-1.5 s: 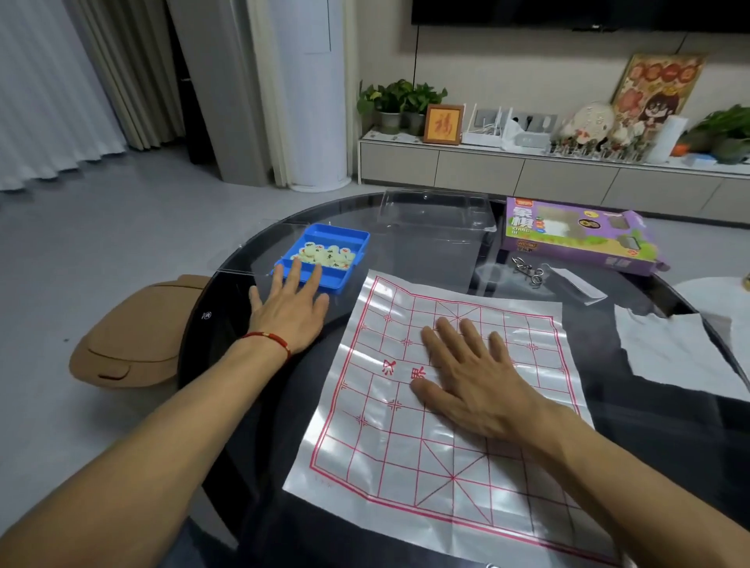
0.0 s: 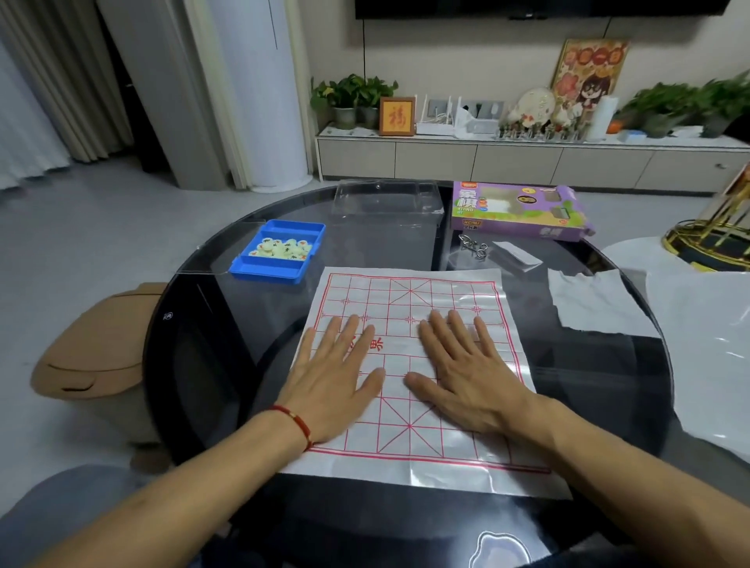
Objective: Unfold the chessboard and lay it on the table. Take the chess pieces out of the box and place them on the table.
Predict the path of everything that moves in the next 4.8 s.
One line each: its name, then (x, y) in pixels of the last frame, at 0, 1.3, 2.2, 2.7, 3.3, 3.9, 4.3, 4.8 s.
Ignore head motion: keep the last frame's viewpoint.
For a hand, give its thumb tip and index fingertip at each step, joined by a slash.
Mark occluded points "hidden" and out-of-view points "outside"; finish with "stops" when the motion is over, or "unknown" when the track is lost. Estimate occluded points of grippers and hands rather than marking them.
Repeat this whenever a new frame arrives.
white chessboard sheet with red grid: (410, 363) (417, 347) (417, 347) (436, 349) stops
blue plastic box with clear lid: (279, 251) (279, 251) (279, 251) (279, 251) (279, 251) (275, 262) (266, 286) (269, 291)
left hand: (383, 368)/(371, 320) (251, 278)/(232, 250) (255, 281)/(241, 258) (281, 285)/(275, 255) (264, 297)/(254, 267) (219, 272)/(225, 280) (208, 289)/(214, 292) (213, 302)/(220, 303)
right hand: (411, 372)/(422, 316) (320, 278)/(305, 268) (281, 236)/(283, 233) (418, 318)/(437, 294) (352, 296)/(355, 262) (274, 286)/(272, 281) (260, 271)/(257, 263) (255, 277)/(253, 278)

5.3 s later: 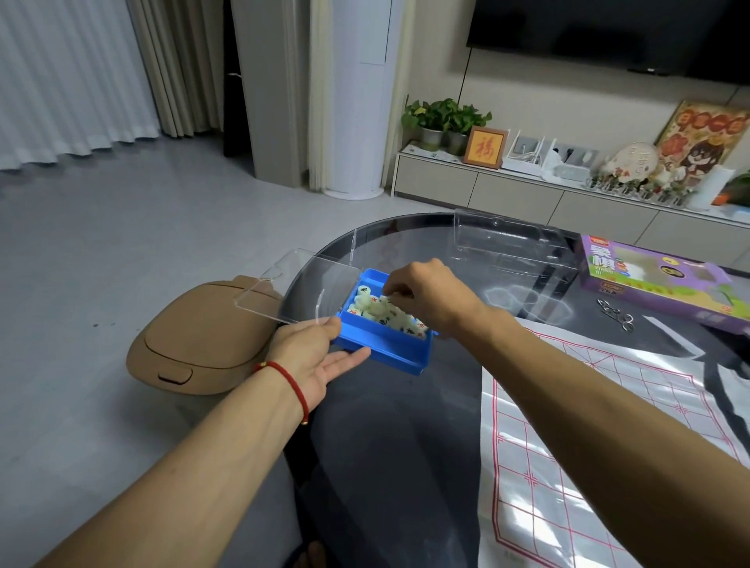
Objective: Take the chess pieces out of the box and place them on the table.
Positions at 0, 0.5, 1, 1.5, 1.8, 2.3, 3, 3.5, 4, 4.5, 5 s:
left hand: (347, 325)/(348, 325) (337, 318)/(339, 318) (337, 318)/(340, 318) (330, 315)/(310, 310) (316, 321)/(308, 326) (317, 323)/(304, 344) (318, 323)/(296, 354) (364, 312)/(366, 305) (358, 305)/(365, 297) (414, 325)/(423, 310) (443, 384)/(450, 367)
right hand: (399, 291)/(388, 292) (452, 348)/(443, 344) (442, 371)/(434, 359) (449, 341)/(447, 337) (445, 344)/(437, 338) (465, 342)/(455, 335) (400, 315)/(392, 299) (385, 317)/(380, 311) (385, 309)/(377, 304) (461, 379)/(459, 377) (431, 322)/(425, 312)

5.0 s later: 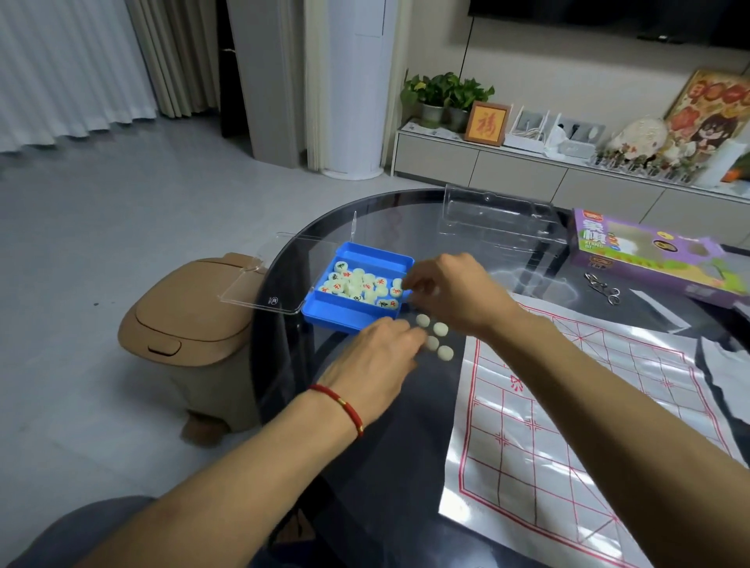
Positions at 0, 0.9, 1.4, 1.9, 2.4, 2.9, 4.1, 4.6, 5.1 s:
round cream chess piece with red character: hidden (398, 265) (433, 312) stops
left hand: (418, 352)/(426, 337) (323, 311)/(319, 283) (323, 311)/(320, 287) (327, 314)/(324, 285) (323, 311)/(322, 284) (330, 315)/(325, 284) stops
right hand: (410, 294)/(405, 284) (403, 268)/(401, 261) (439, 310)/(430, 302) (441, 309)/(436, 299) (382, 280)/(378, 276) (375, 285)/(372, 275) (458, 312)/(455, 312) (456, 273)/(443, 268) (428, 290)/(426, 287)

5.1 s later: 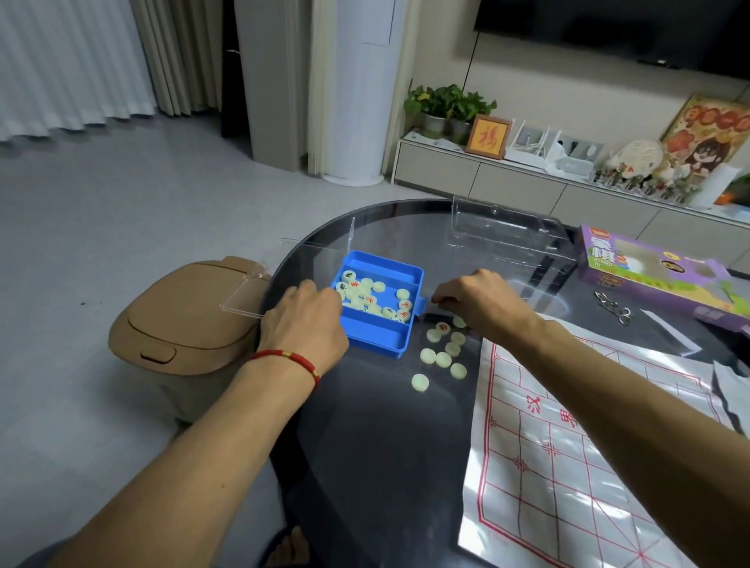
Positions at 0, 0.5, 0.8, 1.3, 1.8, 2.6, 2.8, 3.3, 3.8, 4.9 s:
round cream chess piece: hidden hidden hidden hidden (392, 285) (455, 304) (455, 303) hidden hidden (457, 305)
right hand: (438, 304)/(435, 300) (385, 310)/(376, 304) (385, 310)/(366, 305) (377, 312)/(368, 307) (394, 286)/(401, 277) (456, 303)/(458, 299) (461, 293)/(459, 291) (447, 299)/(442, 289) (399, 292)/(396, 284) (461, 288)/(461, 291)

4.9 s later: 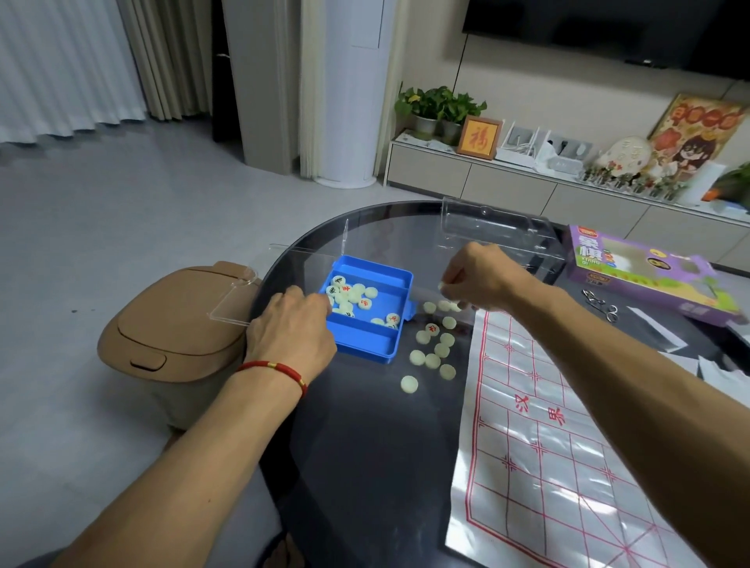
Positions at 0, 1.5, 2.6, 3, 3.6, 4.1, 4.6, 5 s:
round cream chess piece: hidden hidden (377, 321) (401, 322) (418, 367) (432, 406) stops
left hand: (329, 325)/(325, 298) (416, 381)/(409, 372) (363, 338)/(323, 320) (402, 322)/(398, 307) (401, 374)/(401, 379) (394, 356)/(393, 365) (336, 335)/(339, 300) (342, 337)/(335, 302)
right hand: (450, 289)/(449, 293) (425, 383)/(426, 376) (380, 323)/(375, 317) (406, 330)/(403, 318) (427, 413)/(424, 416) (464, 334)/(457, 332) (367, 302)/(375, 297) (364, 310)/(365, 300)

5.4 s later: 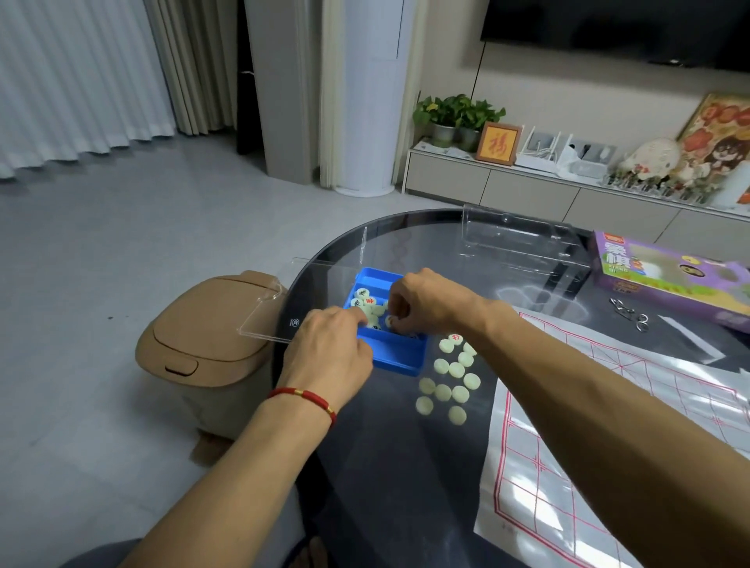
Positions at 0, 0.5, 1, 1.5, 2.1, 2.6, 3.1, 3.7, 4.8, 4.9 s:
round cream chess piece: hidden (415, 326) (454, 323) (486, 321) hidden hidden hidden (486, 323) stops
round cream chess piece: hidden hidden hidden hidden hidden hidden (390, 322) (454, 278) (444, 298) (443, 303)
left hand: (362, 329)/(363, 304) (406, 324)/(403, 314) (468, 300)/(474, 301) (456, 314)/(464, 313) (352, 305)/(372, 295) (354, 322)/(356, 302) (361, 324)/(360, 301) (361, 332)/(366, 297) stops
right hand: (392, 319)/(396, 314) (425, 328)/(420, 316) (487, 311)/(475, 295) (489, 320)/(482, 306) (432, 307)/(416, 303) (391, 317)/(377, 312) (395, 320)/(385, 313) (459, 282)/(454, 272) (447, 296)/(442, 288) (442, 296)/(441, 288)

